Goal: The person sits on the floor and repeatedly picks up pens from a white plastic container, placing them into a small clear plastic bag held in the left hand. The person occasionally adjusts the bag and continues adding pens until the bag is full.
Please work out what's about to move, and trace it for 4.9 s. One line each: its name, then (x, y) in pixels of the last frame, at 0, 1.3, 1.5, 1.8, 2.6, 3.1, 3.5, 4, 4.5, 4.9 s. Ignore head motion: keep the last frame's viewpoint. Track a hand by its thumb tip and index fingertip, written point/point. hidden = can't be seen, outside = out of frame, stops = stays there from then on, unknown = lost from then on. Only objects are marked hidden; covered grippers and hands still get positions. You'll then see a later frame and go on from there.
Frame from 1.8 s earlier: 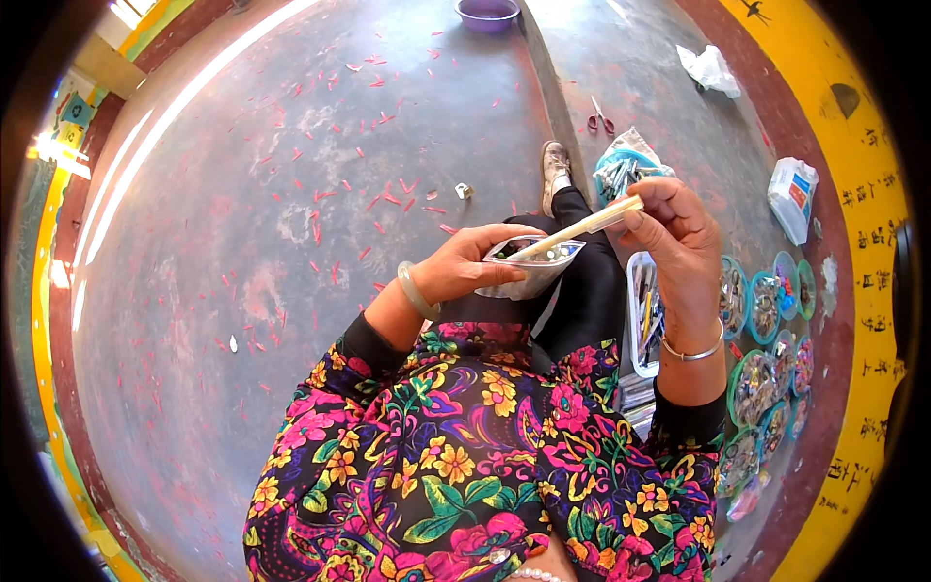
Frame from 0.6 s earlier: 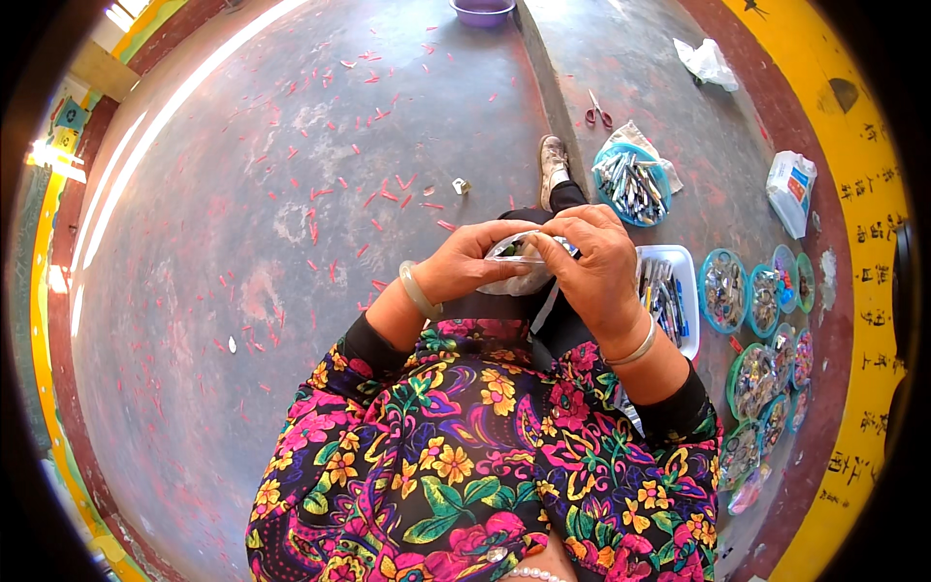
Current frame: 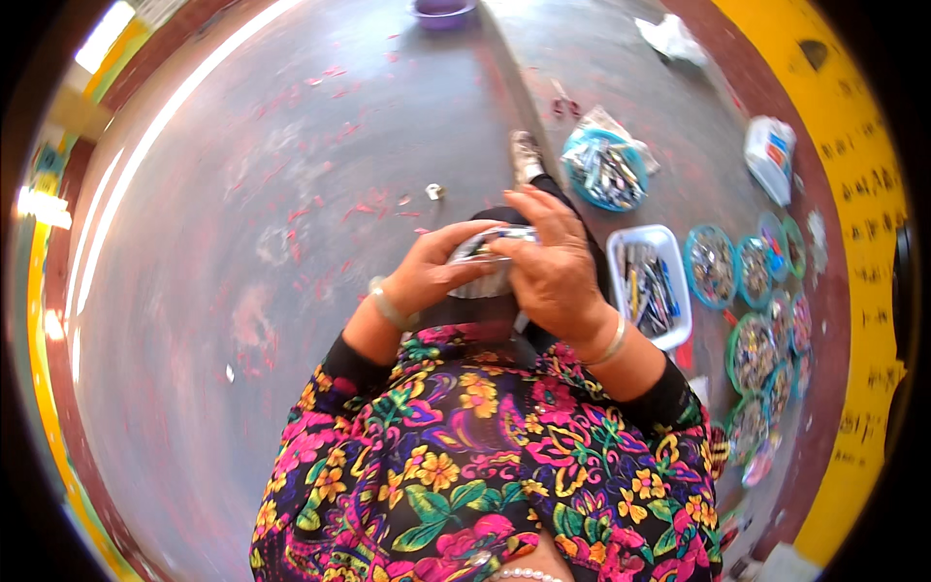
pale pink pen: hidden hidden hidden hidden (600, 242) (520, 234) (485, 242) hidden hidden hidden
right hand: (521, 257)/(505, 243) (633, 318)/(638, 318) (637, 315)/(640, 315) (650, 298)/(650, 293) (652, 236)/(658, 215) (565, 226)/(559, 203) (507, 232)/(503, 220) (483, 249)/(478, 242) (518, 242)/(511, 219) (676, 275)/(672, 270)

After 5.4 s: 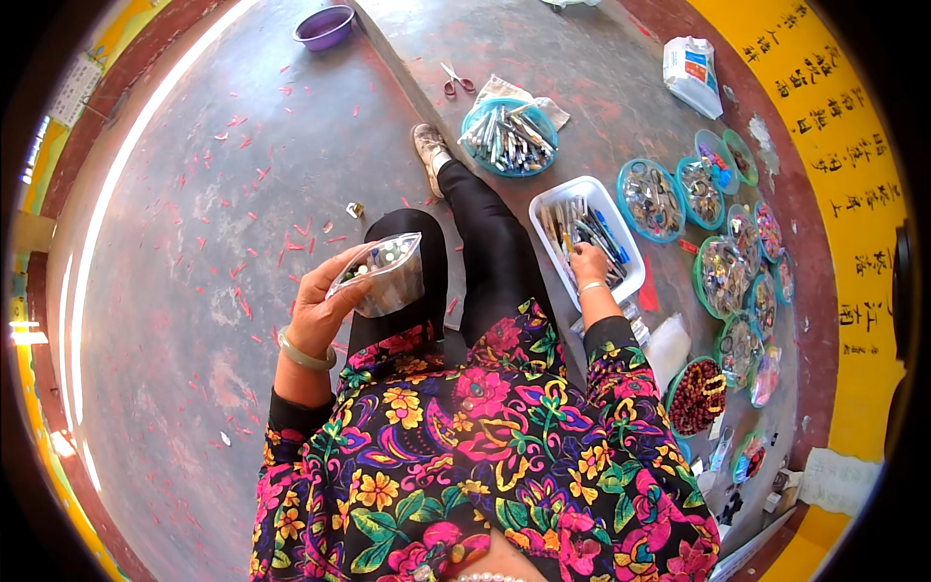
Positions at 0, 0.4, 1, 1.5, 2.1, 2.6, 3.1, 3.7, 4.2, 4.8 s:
small clear plastic bag: (384, 274) (386, 275) (383, 276) (379, 275) (376, 280) (376, 279) (378, 280) (364, 289) (364, 287) (354, 292)
yellow pen: (566, 242) (565, 247) (601, 241) (563, 244) (341, 365) (227, 360) (219, 330) (199, 351) (190, 360) hidden
left hand: (367, 286)/(371, 249) (370, 285)/(374, 247) (365, 285)/(370, 247) (362, 283)/(368, 249) (371, 295)/(378, 251) (372, 306)/(382, 251) (372, 303)/(381, 251) (370, 298)/(378, 247) (369, 292)/(376, 242) (366, 291)/(372, 239)
right hand: (573, 253)/(575, 246) (573, 261)/(571, 255) (618, 236)/(612, 233) (601, 229)/(592, 219) (519, 345)/(504, 325) (505, 245)/(497, 225) (445, 233)/(428, 195) (355, 274)/(340, 256) (365, 282)/(353, 271) (359, 279)/(348, 268)

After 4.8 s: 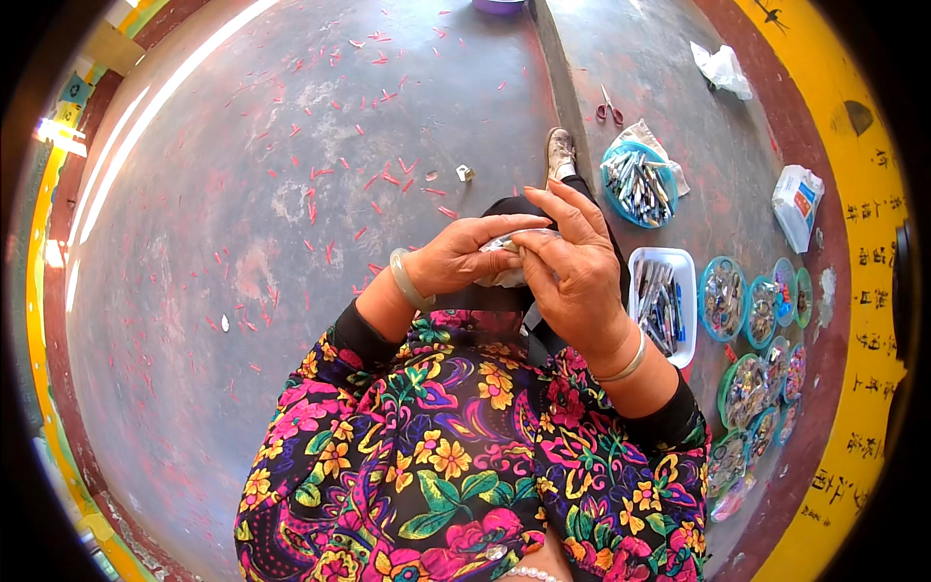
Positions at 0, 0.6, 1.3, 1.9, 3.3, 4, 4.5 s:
small clear plastic bag: (505, 256) (524, 254) (507, 251) (517, 260) stops
dark grey pen with clear cap: hidden hidden hidden hidden (626, 318) (608, 249) (553, 235)
left hand: (521, 262)/(544, 218) (516, 267)/(534, 221) (491, 262)/(508, 226) (500, 269)/(513, 230) (510, 270)/(529, 236) (517, 278)/(540, 234) (516, 277)/(541, 230)
right hand: (530, 249)/(524, 234) (572, 245)/(576, 207) (603, 270)/(603, 245) (654, 337)/(657, 332) (616, 348)/(607, 328) (616, 262)/(677, 207) (557, 241)/(585, 195)

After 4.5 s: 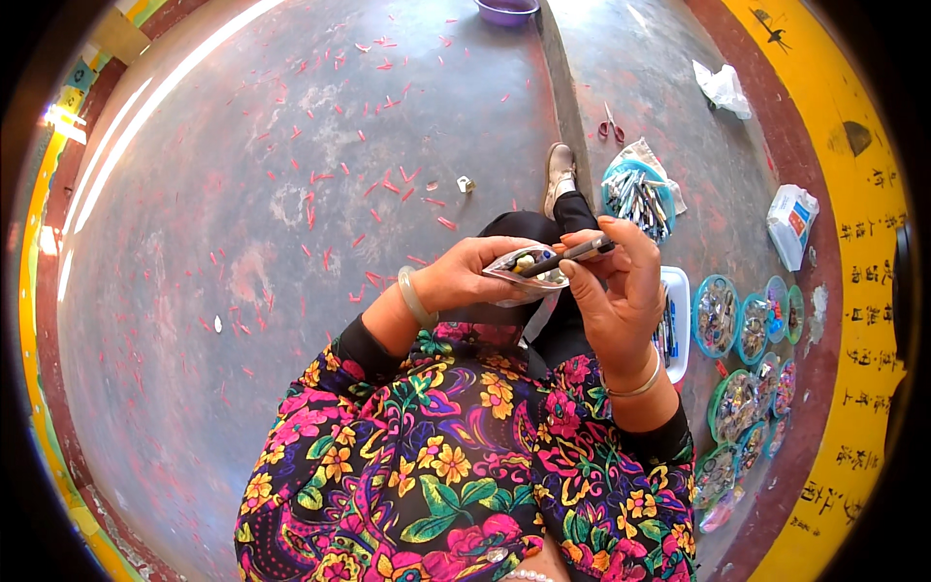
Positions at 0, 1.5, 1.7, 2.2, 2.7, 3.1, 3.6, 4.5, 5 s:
small clear plastic bag: (527, 274) (507, 260) (511, 252) (519, 264) (512, 265) (514, 267) (520, 269) (524, 276) (524, 280)
left hand: (523, 295)/(548, 250) (515, 275)/(532, 235) (516, 265)/(535, 223) (510, 256)/(534, 224) (510, 252)/(534, 226) (503, 246)/(532, 232) (491, 237)/(528, 228) (509, 294)/(517, 252) (511, 300)/(517, 267)
right hand: (568, 264)/(598, 221) (519, 286)/(533, 249) (523, 278)/(537, 241) (545, 271)/(544, 252) (538, 274)/(537, 258) (539, 277)/(540, 253) (532, 292)/(537, 250) (542, 293)/(545, 266) (532, 301)/(535, 275)

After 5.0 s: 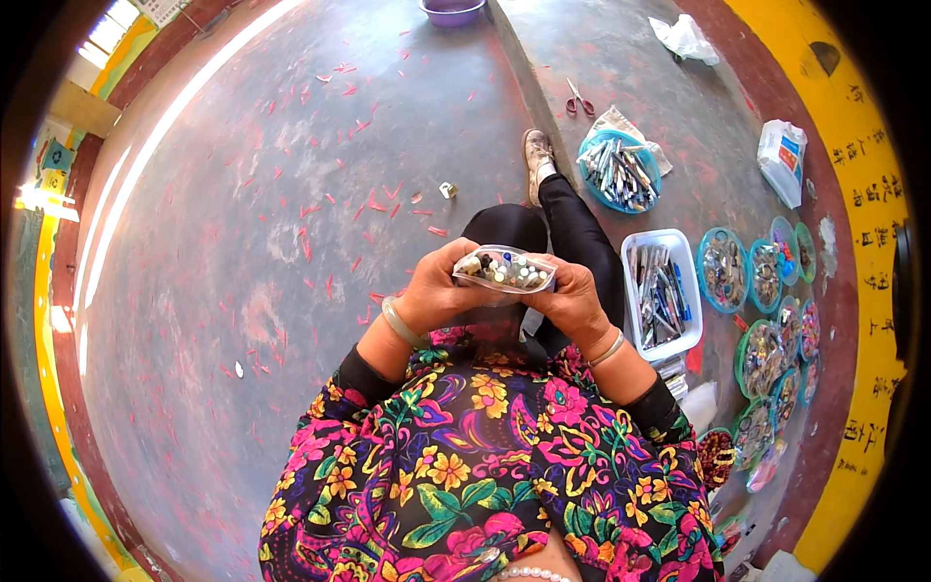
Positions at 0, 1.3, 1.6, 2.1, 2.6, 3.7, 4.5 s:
slim black pen: hidden hidden hidden (678, 306) (656, 310) (639, 256) (558, 253)
left hand: (495, 296)/(493, 262) (495, 282)/(492, 250) (490, 282)/(489, 251) (492, 285)/(496, 255) (494, 290)/(496, 256) (510, 287)/(515, 254) (510, 289)/(518, 255)
right hand: (515, 293)/(513, 267) (668, 337)/(670, 334) (646, 307)/(650, 305) (693, 304)/(694, 299) (675, 299)/(681, 281) (655, 263)/(705, 217) (572, 249)/(586, 205)

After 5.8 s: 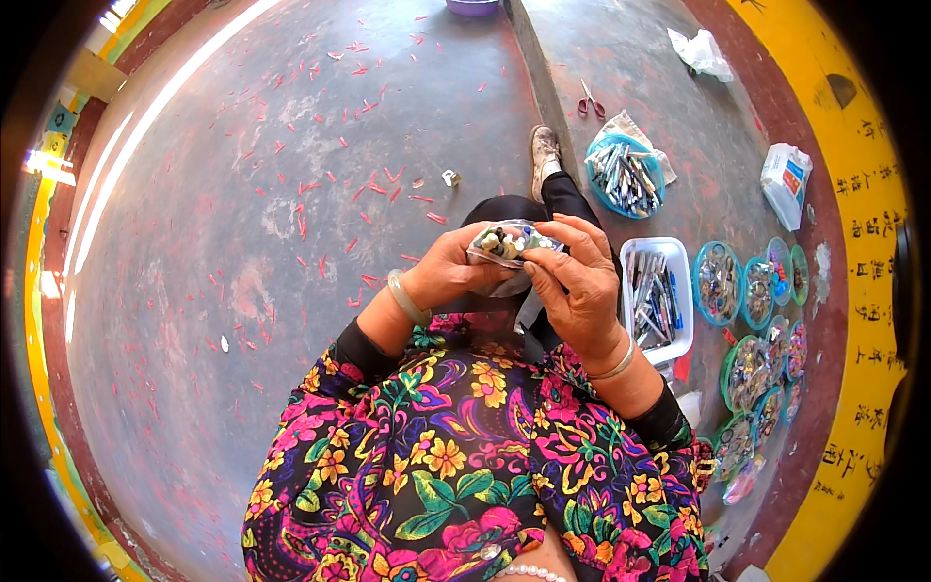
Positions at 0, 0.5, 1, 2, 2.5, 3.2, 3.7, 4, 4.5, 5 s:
white pen: hidden hidden hidden (633, 319) (667, 318) (658, 305) (645, 278) (606, 253) (560, 257) (536, 262)
left hand: (508, 274)/(519, 234) (507, 277)/(515, 238) (488, 273)/(493, 234) (490, 273)/(494, 239) (498, 274)/(504, 242) (499, 285)/(508, 247) (498, 287)/(510, 250) (500, 288)/(513, 251) stops
right hand: (533, 264)/(535, 252) (526, 276)/(520, 254) (663, 299)/(669, 288) (642, 318)/(636, 319) (654, 315)/(656, 305) (654, 306)/(665, 284) (694, 267)/(693, 225) (645, 250)/(682, 206) (588, 252)/(592, 214) (548, 265)/(559, 244)

